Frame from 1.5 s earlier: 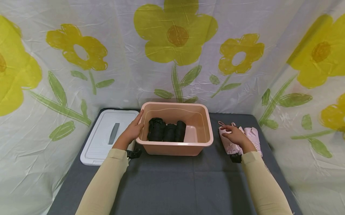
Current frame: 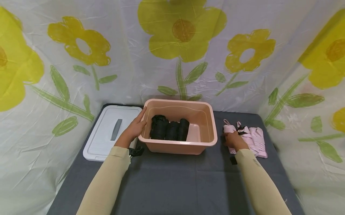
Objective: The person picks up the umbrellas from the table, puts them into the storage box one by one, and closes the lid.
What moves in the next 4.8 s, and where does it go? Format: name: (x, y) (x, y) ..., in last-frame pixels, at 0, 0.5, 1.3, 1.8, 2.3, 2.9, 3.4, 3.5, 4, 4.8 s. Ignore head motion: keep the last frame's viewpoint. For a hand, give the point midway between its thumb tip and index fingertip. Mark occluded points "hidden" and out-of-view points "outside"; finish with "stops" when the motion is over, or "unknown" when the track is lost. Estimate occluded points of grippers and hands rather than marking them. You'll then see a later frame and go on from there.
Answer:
light pink folded umbrella with loop strap: (231, 137) (230, 138) (229, 139) (230, 134) (228, 128) (223, 121) (214, 120) (213, 121) (205, 120) (195, 121)
right hand: (221, 139) (221, 139) (221, 136) (221, 130) (221, 125) (215, 119) (206, 120) (204, 121) (196, 120) (187, 122)

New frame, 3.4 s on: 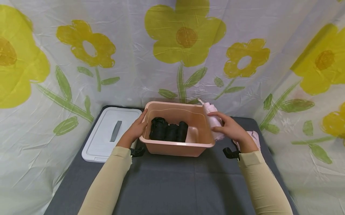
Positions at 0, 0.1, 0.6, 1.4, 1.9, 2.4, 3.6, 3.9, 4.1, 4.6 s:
light pink folded umbrella with loop strap: (214, 122) (213, 122) (206, 122) (196, 123) (195, 125) (193, 129) (193, 134) stops
right hand: (206, 121) (204, 122) (197, 122) (187, 124) (185, 126) (184, 125) (189, 119) (192, 118) (196, 118) (208, 118)

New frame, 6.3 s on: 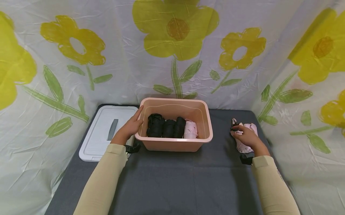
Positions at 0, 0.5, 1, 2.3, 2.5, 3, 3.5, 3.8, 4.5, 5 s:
pink and black folded umbrella: (242, 138) (242, 138) (242, 138) (241, 138) (238, 139) (233, 137) (228, 128) (225, 123) (213, 116) (200, 115)
right hand: (228, 130) (231, 137) (231, 139) (231, 142) (231, 142) (226, 139) (223, 131) (220, 127) (209, 121) (197, 120)

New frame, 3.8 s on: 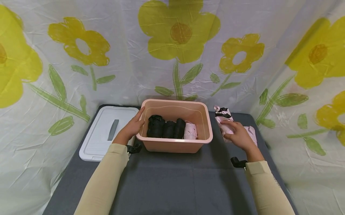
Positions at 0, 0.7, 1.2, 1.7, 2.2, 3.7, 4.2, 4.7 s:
pink and black folded umbrella: (225, 124) (214, 117) (202, 115) (193, 117) (190, 119) (186, 129) stops
right hand: (220, 128) (209, 122) (198, 121) (190, 121) (185, 123) (190, 121) (195, 119) (205, 118)

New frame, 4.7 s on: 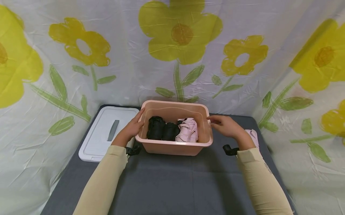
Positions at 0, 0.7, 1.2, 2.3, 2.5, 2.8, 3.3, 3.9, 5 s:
plain pink folded umbrella: (253, 141) (253, 141) (253, 141) (253, 141) (253, 141) (254, 141) (253, 140) (253, 142) (234, 132)
right hand: (205, 121) (218, 122) (226, 128) (240, 141) (241, 142) (241, 143) (241, 144) (242, 145) (226, 132)

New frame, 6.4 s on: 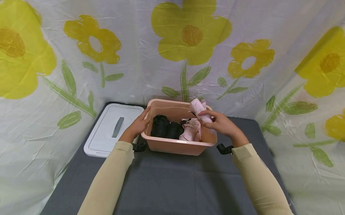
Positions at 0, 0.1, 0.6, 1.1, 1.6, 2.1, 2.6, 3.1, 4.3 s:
plain pink folded umbrella: (203, 115) (201, 114) (193, 113) (185, 115) (171, 128) stops
right hand: (197, 120) (195, 119) (189, 119) (184, 121) (177, 116) (181, 119) (188, 120) (195, 126) (201, 144)

